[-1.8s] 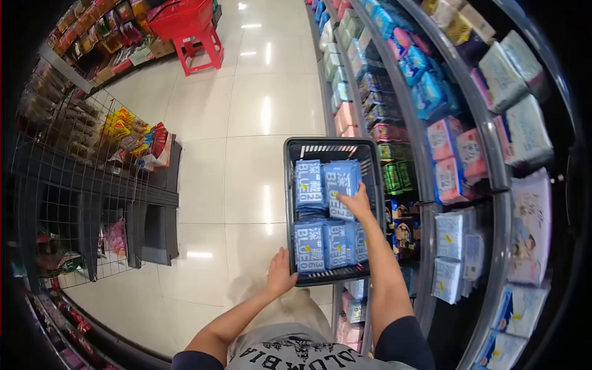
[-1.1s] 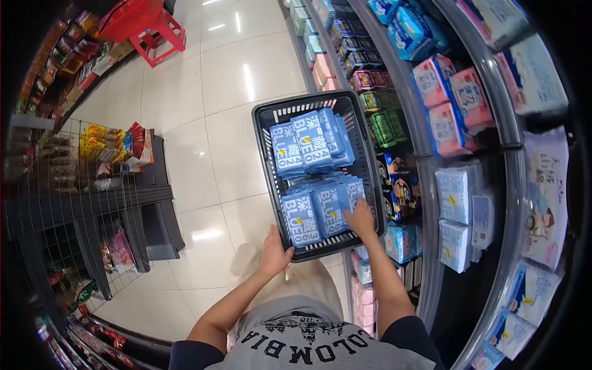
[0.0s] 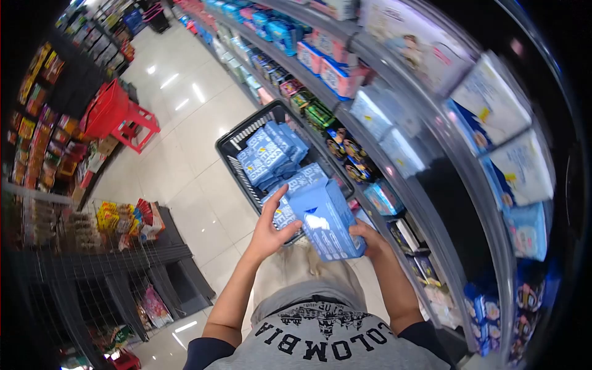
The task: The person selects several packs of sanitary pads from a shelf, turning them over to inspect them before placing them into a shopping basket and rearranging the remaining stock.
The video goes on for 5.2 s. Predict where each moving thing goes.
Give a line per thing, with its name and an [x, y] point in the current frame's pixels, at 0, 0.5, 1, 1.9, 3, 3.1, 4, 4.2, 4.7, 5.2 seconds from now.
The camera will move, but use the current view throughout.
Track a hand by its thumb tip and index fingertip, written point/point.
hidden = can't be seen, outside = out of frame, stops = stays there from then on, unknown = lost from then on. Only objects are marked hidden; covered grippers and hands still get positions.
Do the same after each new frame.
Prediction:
blue BLUE 360 sanitary pad pack: [327, 220] [394, 273] [423, 290] [422, 315] [417, 316] [417, 319] [415, 319] [414, 318] [413, 317] [408, 311]
left hand: [301, 224]/[284, 188] [384, 270]/[382, 235] [413, 285]/[406, 258] [398, 318]/[409, 296] [404, 315]/[411, 314] [405, 317]/[411, 317] [408, 323]/[412, 325] stops
right hand: [350, 229]/[332, 214] [415, 280]/[389, 266] [437, 311]/[424, 292] [437, 337]/[442, 309] [423, 343]/[448, 324] [424, 344]/[449, 329] stops

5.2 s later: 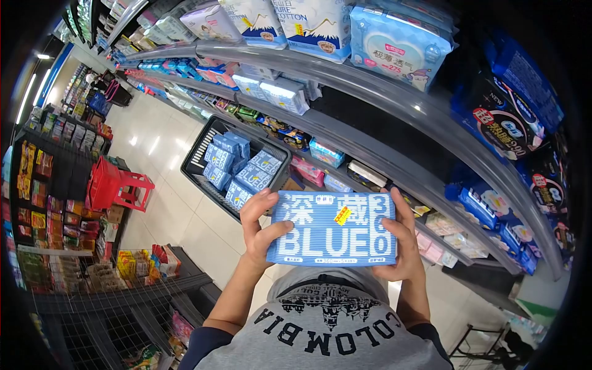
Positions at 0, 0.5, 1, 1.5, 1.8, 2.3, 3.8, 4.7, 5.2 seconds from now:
blue BLUE 360 sanitary pad pack: [333, 228] [318, 217] [278, 207] [256, 169] [264, 163] stops
blue BLUE 420 sanitary pad pack: [218, 157] [218, 157] [218, 157] [216, 156] [218, 156] [220, 157] [285, 205] [265, 210] [274, 200]
left hand: [301, 229]/[287, 222] [285, 222]/[278, 206] [247, 213]/[239, 194] [222, 159]/[210, 164] [228, 150]/[208, 164] [224, 154]/[210, 169] [237, 206]/[241, 193] unknown

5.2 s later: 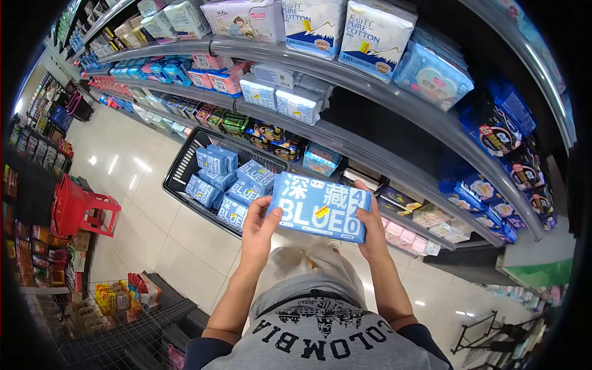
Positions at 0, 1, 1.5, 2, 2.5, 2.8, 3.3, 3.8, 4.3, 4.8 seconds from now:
blue BLUE 420 sanitary pad pack: [321, 207] [323, 198] [323, 202] [321, 204] [324, 207] [327, 218] [315, 218] [317, 220] stops
left hand: [278, 211]/[276, 200] [283, 201]/[281, 192] [285, 204]/[282, 195] [283, 206]/[280, 197] [288, 208]/[284, 197] [294, 221]/[292, 205] [287, 228]/[283, 209] [290, 233]/[283, 208] [296, 237]/[294, 213] [296, 236]/[292, 210]
right hand: [358, 214]/[359, 183] [359, 203]/[357, 178] [359, 207]/[358, 183] [356, 208]/[355, 184] [360, 212]/[357, 190] [361, 221]/[359, 196] [350, 217]/[351, 192] stops

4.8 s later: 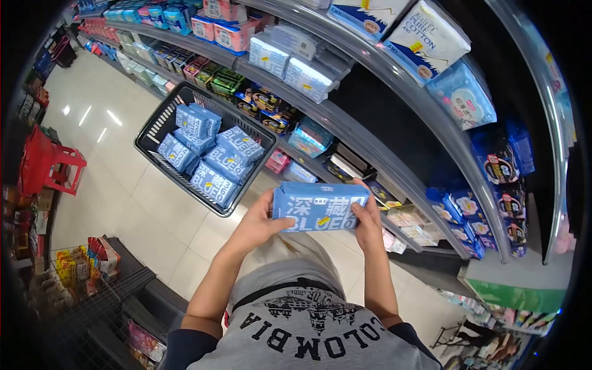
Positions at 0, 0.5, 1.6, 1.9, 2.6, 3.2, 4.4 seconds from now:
blue BLUE 420 sanitary pad pack: [320, 207] [318, 211] [278, 211] [269, 209] [292, 188] [296, 184] [254, 177]
left hand: [294, 223]/[290, 192] [294, 224]/[288, 194] [254, 216]/[252, 202] [236, 215]/[240, 206] [265, 194]/[267, 193] [264, 187]/[269, 188] [216, 176]/[228, 179]
right hand: [352, 205]/[356, 181] [370, 197]/[354, 185] [304, 208]/[307, 195] [295, 200]/[295, 189] [317, 173]/[311, 169] [320, 166]/[313, 165] unknown

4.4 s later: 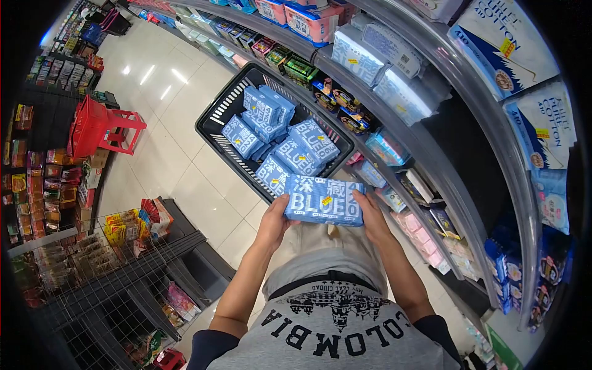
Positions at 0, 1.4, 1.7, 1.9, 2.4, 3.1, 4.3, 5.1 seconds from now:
left hand: [284, 195]/[297, 196] [283, 192]/[296, 194] [282, 194]/[295, 194] [281, 194]/[295, 195] [281, 194]/[294, 195] [282, 193]/[295, 194] [285, 191]/[296, 197] [285, 189]/[291, 183]

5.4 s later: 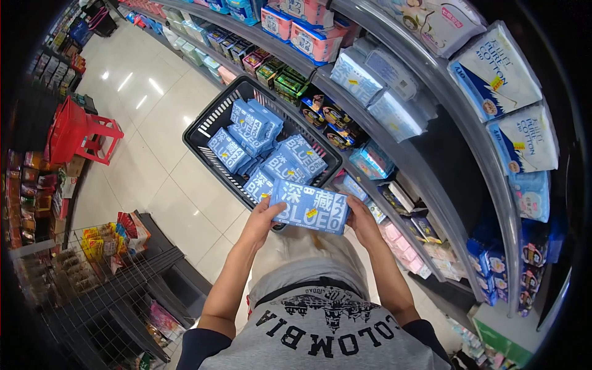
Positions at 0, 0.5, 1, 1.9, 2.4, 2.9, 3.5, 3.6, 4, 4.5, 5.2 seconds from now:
blue BLUE 360 sanitary pad pack: [302, 156] [302, 156] [302, 156] [302, 156] [302, 156] [302, 156] [303, 153] [301, 152] [307, 173] [318, 187] [328, 196]
blue BLUE 420 sanitary pad pack: [309, 207] [366, 226] [407, 238] [410, 244] [394, 216] [388, 210] [379, 204] [377, 200] [363, 183] [360, 181] [372, 186]
left hand: [283, 204]/[286, 197] [349, 228]/[347, 214] [391, 242]/[389, 229] [391, 245]/[387, 228] [332, 199]/[326, 193] [297, 149]/[275, 147] [295, 147]/[273, 139] [293, 148]/[274, 140] [289, 166]/[289, 159] [300, 170]/[305, 162] [306, 178]/[312, 166]
right hand: [350, 198]/[340, 195] [399, 220]/[392, 212] [439, 227]/[430, 219] [438, 238]/[431, 225] [417, 222]/[412, 210] [407, 223]/[408, 214] [396, 221]/[400, 211] [395, 217]/[398, 206] [391, 201]/[389, 188] [389, 198]/[385, 186] [401, 205]/[389, 197]

